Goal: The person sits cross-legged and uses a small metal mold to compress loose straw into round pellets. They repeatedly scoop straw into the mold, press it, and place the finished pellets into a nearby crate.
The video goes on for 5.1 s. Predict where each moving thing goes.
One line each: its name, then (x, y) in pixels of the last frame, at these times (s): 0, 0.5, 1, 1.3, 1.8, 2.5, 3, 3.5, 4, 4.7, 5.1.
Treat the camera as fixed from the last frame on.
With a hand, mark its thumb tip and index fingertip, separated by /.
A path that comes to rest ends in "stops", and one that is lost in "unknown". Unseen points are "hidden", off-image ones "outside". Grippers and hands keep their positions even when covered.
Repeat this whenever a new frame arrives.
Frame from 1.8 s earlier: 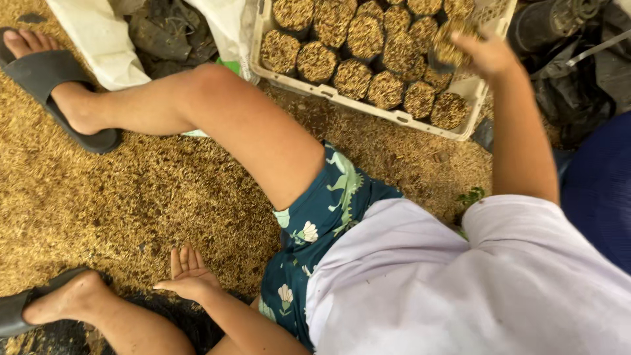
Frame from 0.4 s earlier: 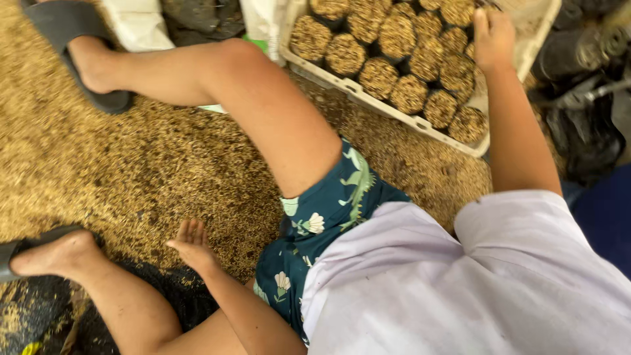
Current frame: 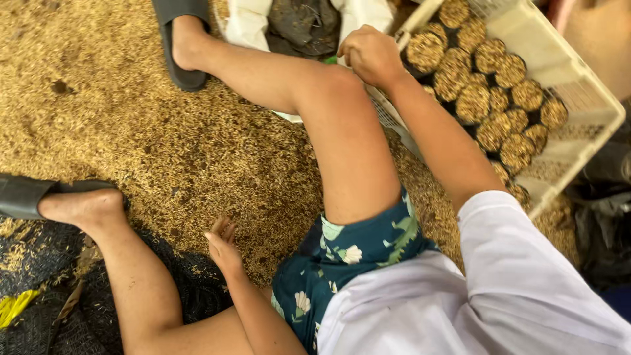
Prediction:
small dusty gray-black planting bag: hidden hidden (203, 34) (214, 199) (229, 207) (232, 210) (235, 206) (242, 206) (237, 207) (223, 220) (222, 224)
left hand: (205, 232)/(221, 218) (236, 236)/(243, 227) (244, 209)/(246, 201) (217, 220)/(218, 212) (211, 224)/(201, 223) (236, 216)/(204, 209) (240, 218)/(229, 197) (239, 217)/(232, 214) (241, 226)/(225, 206) (227, 236)/(208, 219) (227, 237)/(203, 224)
right hand: (358, 48)/(349, 57) (310, 57)/(306, 47) (243, 40)/(233, 35) (221, 171)/(219, 173) (236, 187)/(239, 183) (237, 204)/(243, 200) (248, 196)/(237, 179) (247, 208)/(236, 189) (257, 201)/(260, 186) (249, 142)/(246, 120) (280, 227)/(249, 200)

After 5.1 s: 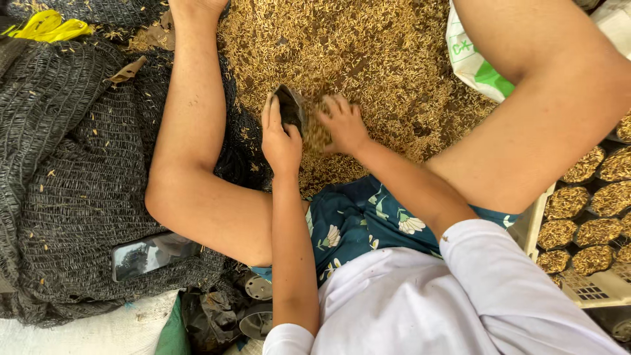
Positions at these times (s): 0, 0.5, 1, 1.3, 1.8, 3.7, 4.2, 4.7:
small dusty gray-black planting bag: (289, 110) (312, 103) (323, 109) (328, 109) (327, 109) (280, 112) (314, 118) (319, 111)
left hand: (284, 125)/(274, 96) (310, 123)/(303, 92) (329, 126)/(316, 100) (326, 123)/(312, 94) (316, 113)/(314, 91) (279, 134)/(263, 98) (306, 138)/(298, 101) (314, 128)/(304, 97)
right hand: (325, 152)/(318, 106) (324, 100)/(328, 87) (338, 88)/(337, 78) (343, 144)/(354, 98) (356, 107)/(355, 90) (313, 83)/(326, 46) (344, 133)/(336, 115) (320, 101)/(330, 78)

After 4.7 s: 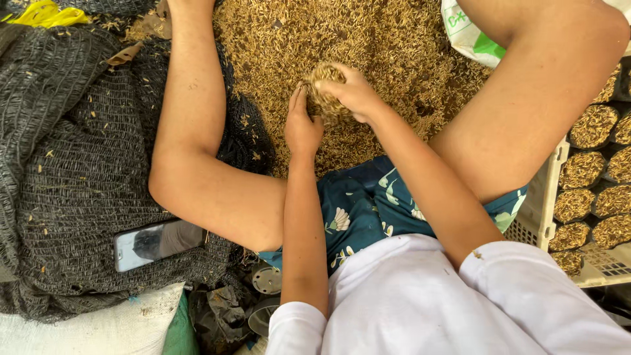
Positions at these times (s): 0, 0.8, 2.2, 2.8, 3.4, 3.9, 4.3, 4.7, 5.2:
left hand: (316, 117)/(304, 86) (309, 108)/(304, 88) (328, 117)/(327, 129) (312, 93)/(305, 113) (311, 94)/(310, 109) (323, 99)/(318, 88) (305, 105)/(296, 107) (302, 99)/(291, 76) (301, 92)/(307, 74)
right hand: (320, 88)/(328, 67) (318, 95)/(318, 73) (337, 122)/(336, 118) (348, 117)/(335, 96) (332, 115)/(324, 106) (359, 129)/(359, 121) (339, 103)/(338, 93) (320, 102)/(323, 92) (325, 101)/(323, 93)

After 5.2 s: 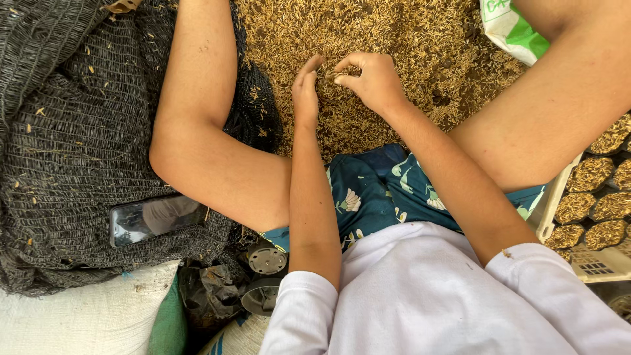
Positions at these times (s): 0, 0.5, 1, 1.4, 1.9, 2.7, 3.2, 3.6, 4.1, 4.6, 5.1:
left hand: (312, 67)/(318, 48) (321, 64)/(335, 51) (318, 62)/(328, 52) (324, 67)/(330, 61) (312, 68)/(319, 62) (328, 76)/(320, 62) (320, 62)/(322, 48) (325, 67)/(332, 62) (311, 80)/(308, 91) (318, 87)/(295, 85) (306, 72)/(303, 71)
right hand: (338, 79)/(337, 71) (340, 85)/(339, 77) (340, 88)/(329, 58) (337, 118)/(330, 76) (347, 109)/(336, 78) (371, 111)/(380, 102) (337, 108)/(336, 71) (334, 121)/(332, 77) (327, 117)/(318, 81) (365, 77)/(357, 63) (358, 86)/(359, 71)

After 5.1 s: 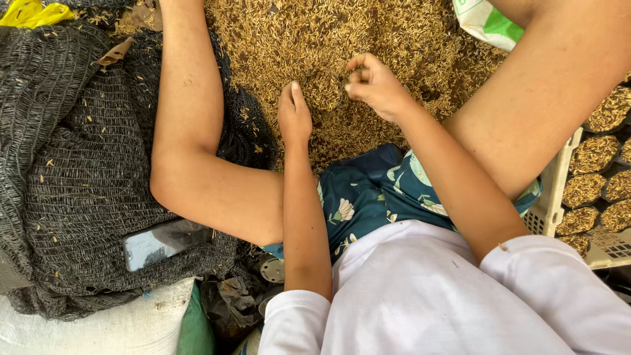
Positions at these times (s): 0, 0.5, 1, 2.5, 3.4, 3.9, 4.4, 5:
small dusty gray-black planting bag: (325, 90) (324, 88) (323, 85) (325, 79) (309, 91) (316, 98) (311, 90) (311, 90)
left hand: (295, 84)/(293, 83) (299, 86)/(295, 94) (312, 88)/(299, 78) (328, 109)/(326, 104) (295, 92)/(293, 84) (295, 90)/(307, 87) (220, 56)/(226, 50) (290, 87)/(287, 81)
right hand: (347, 91)/(346, 75) (361, 67)/(345, 70) (352, 124)/(356, 97) (342, 104)/(338, 99) (322, 76)/(323, 81) (311, 96)/(314, 86) (345, 120)/(348, 105) (325, 77)/(320, 68)

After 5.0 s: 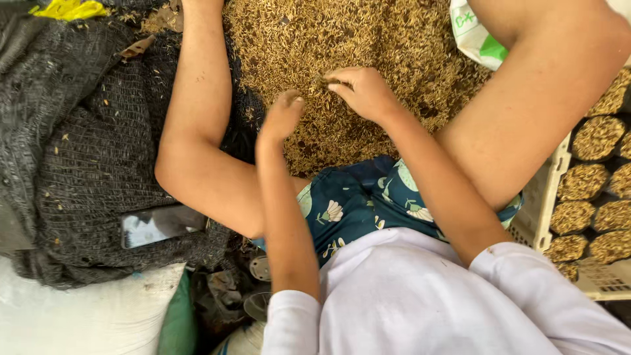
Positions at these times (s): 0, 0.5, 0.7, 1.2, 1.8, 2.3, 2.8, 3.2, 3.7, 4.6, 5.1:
small dusty gray-black planting bag: (314, 93) (329, 93) (331, 91) (336, 90) (332, 92) (335, 94) (330, 96) (328, 94) (336, 94) stops
left hand: (299, 95)/(298, 89) (309, 96)/(319, 104) (305, 94)/(318, 102) (331, 94)/(327, 111) (324, 97)/(325, 105) (321, 101)/(322, 108) (323, 84)/(314, 69) (317, 79)/(319, 71) (339, 71)/(345, 69) (326, 84)/(316, 76) (320, 83)/(323, 74)
right hand: (331, 87)/(328, 79) (327, 111)/(323, 76) (333, 118)/(321, 106) (348, 101)/(360, 85) (338, 107)/(340, 102) (328, 147)/(326, 97) (336, 115)/(357, 92) (328, 113)/(340, 78) (331, 137)/(338, 86) (382, 97)/(391, 70) (346, 109)/(347, 104)

